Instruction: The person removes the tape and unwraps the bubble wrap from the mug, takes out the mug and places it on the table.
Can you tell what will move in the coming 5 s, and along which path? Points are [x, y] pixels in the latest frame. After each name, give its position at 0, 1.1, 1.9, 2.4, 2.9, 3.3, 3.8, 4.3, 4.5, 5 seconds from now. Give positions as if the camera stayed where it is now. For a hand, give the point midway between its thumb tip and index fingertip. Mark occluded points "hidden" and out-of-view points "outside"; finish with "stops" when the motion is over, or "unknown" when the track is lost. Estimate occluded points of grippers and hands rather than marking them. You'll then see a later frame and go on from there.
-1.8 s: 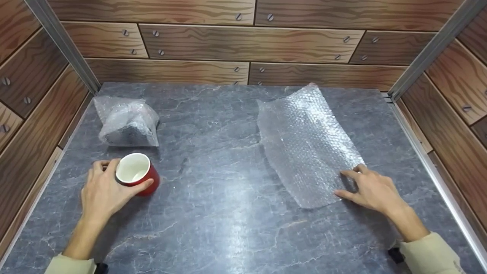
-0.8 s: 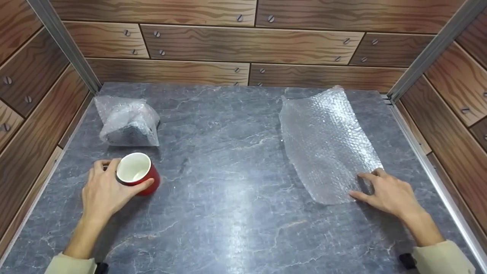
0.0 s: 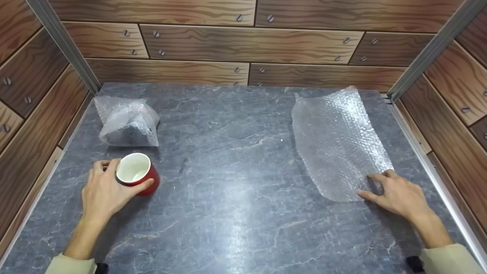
flat bubble wrap sheet: [339, 145] [353, 142] [361, 140] stops
left hand: [148, 174] [148, 174] [148, 174] [147, 172] [146, 155] [146, 138] [148, 128] stops
right hand: [365, 185] [376, 184] [383, 181] stops

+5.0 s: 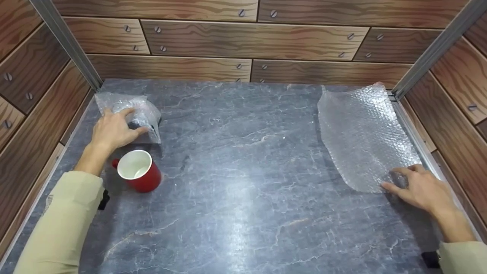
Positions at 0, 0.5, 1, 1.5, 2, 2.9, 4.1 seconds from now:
bubble-wrapped dark mug: [134, 119] [138, 119] [148, 119] [160, 120] [171, 123] [184, 129] [207, 136]
left hand: [152, 123] [156, 123] [166, 124] [177, 126] [187, 129] [198, 135] [220, 143]
right hand: [389, 179] [375, 170] [357, 164] [336, 159] [314, 157] [283, 158] [252, 149]

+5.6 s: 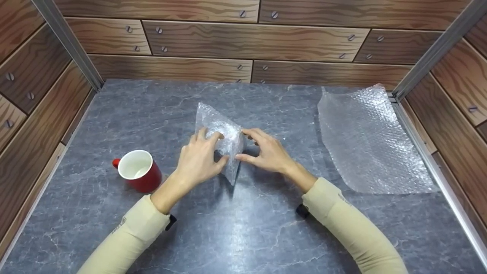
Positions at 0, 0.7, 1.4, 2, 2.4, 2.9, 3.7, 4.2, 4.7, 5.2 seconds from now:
bubble-wrapped dark mug: [222, 141] [224, 141] [232, 143] [236, 144] [236, 144] [236, 144] [237, 145] [240, 146] [244, 147] [246, 148]
left hand: [233, 151] [235, 152] [239, 155] [244, 155] [242, 155] [238, 159] [240, 159] [242, 158] [246, 159] [248, 159]
right hand: [246, 147] [247, 148] [255, 150] [259, 150] [258, 151] [259, 151] [261, 153] [265, 155] [269, 160] [271, 165]

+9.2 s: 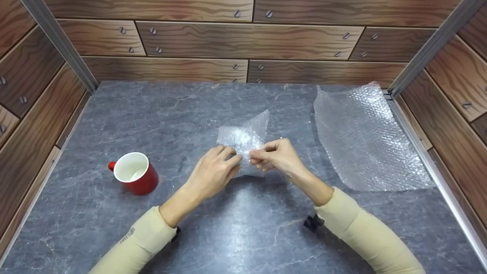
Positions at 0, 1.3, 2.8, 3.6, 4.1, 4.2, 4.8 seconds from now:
right hand: [258, 158] [257, 159] [260, 143] [258, 127] [260, 117] [260, 115] [264, 112]

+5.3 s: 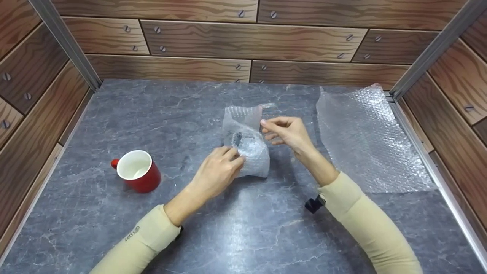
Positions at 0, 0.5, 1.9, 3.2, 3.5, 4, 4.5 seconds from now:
left hand: [250, 165] [250, 166] [247, 160] [246, 154] stops
right hand: [268, 128] [267, 141] [265, 149] [266, 150] [266, 150] [267, 151] [270, 155]

